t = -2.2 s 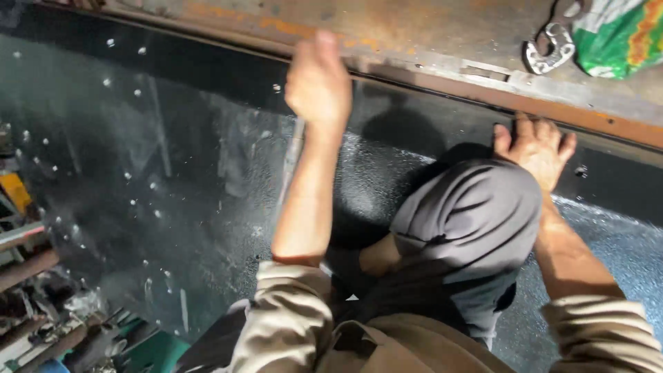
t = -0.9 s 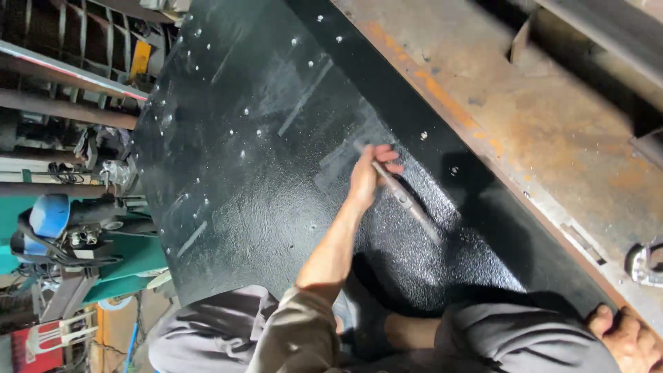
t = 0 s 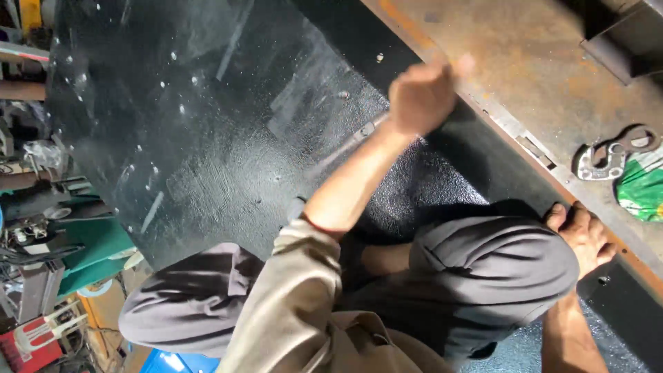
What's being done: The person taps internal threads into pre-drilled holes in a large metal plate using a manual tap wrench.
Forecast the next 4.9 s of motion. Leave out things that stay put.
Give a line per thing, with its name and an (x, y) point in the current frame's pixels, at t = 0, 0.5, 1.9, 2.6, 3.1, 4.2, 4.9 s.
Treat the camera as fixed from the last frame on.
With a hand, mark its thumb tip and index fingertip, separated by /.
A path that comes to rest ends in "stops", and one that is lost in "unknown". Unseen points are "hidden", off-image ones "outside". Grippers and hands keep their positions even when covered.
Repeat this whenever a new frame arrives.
steel tap wrench with tap: (365, 132) (371, 136) (373, 140) (356, 141) (375, 129) (387, 123) (378, 139)
left hand: (443, 86)/(430, 93) (316, 142)/(309, 119) (338, 184)/(345, 173) (324, 174)/(332, 168) (434, 96)/(429, 97) (438, 157)/(441, 133) (381, 138)/(358, 125)
right hand: (559, 215)/(576, 211) (558, 227)/(574, 223) (542, 239)/(556, 233) (538, 236)/(554, 228) (541, 232)/(556, 226) (546, 229)/(562, 223) (548, 228)/(565, 222)

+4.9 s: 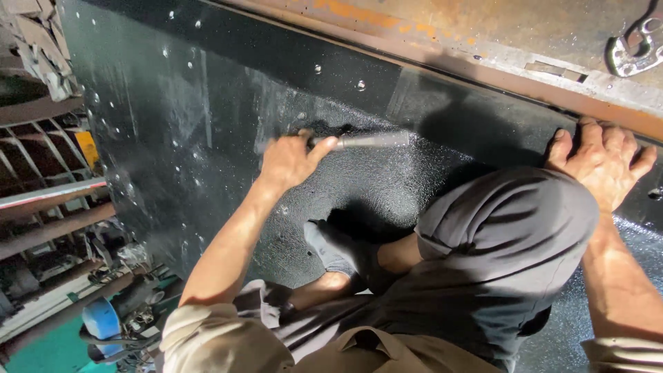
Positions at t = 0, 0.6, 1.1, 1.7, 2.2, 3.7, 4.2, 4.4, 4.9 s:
steel tap wrench with tap: (334, 142) (329, 148) (331, 152) (325, 166) (314, 166) (307, 83) (334, 85) (339, 91) (343, 91)
left hand: (333, 141)/(310, 136) (329, 164)/(320, 131) (318, 176)/(306, 176) (271, 206)/(258, 180) (268, 177)/(264, 155) (265, 217)/(245, 205) (364, 250)/(356, 232) (384, 230)/(372, 199) (373, 208)/(373, 182)
right hand: (568, 151)/(587, 135) (571, 143)/(591, 129) (491, 108)/(498, 100) (326, 181)/(310, 175) (317, 193)/(308, 151) (311, 110)/(311, 94) (338, 111)/(337, 95) (346, 112)/(341, 97) (352, 106)/(349, 93)

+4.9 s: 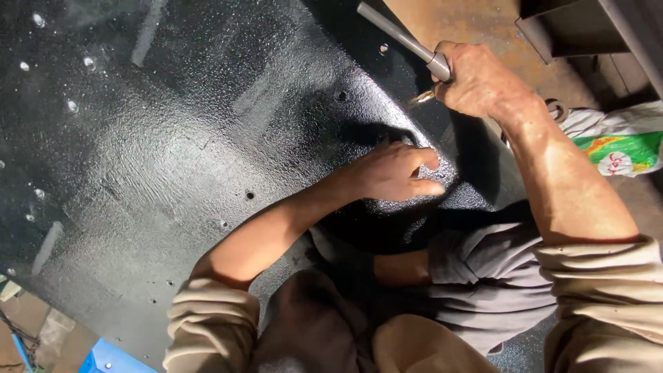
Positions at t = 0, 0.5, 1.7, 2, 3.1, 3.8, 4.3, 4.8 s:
steel tap wrench with tap: (440, 68) (457, 53) (490, 30) (499, 35) (436, 66) (387, 67) (418, 81) (443, 105)
left hand: (437, 187)/(432, 164) (282, 154)/(258, 122) (474, 161)/(462, 141) (516, 150)/(511, 143) (305, 160)/(266, 120) (305, 173)/(267, 139) (403, 217)/(386, 180) (446, 218)/(442, 192)
right hand: (443, 86)/(443, 73) (445, 82)/(447, 68) (455, 52)/(470, 31) (461, 35)/(494, 18) (449, 67)/(411, 63) (376, 101)/(414, 105) (399, 116)/(408, 110) (422, 136)/(431, 129)

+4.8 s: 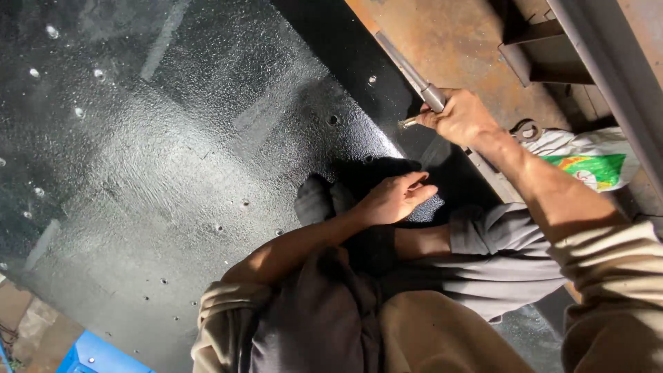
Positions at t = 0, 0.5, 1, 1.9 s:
steel tap wrench with tap: (436, 102) (411, 101) (398, 109) (396, 109)
left hand: (434, 194)/(429, 179) (452, 174)/(454, 170) (422, 180)/(420, 173) (297, 149)/(270, 126)
right hand: (419, 124)/(426, 121) (390, 106)/(392, 97) (402, 111)/(382, 118) (414, 105)/(373, 112)

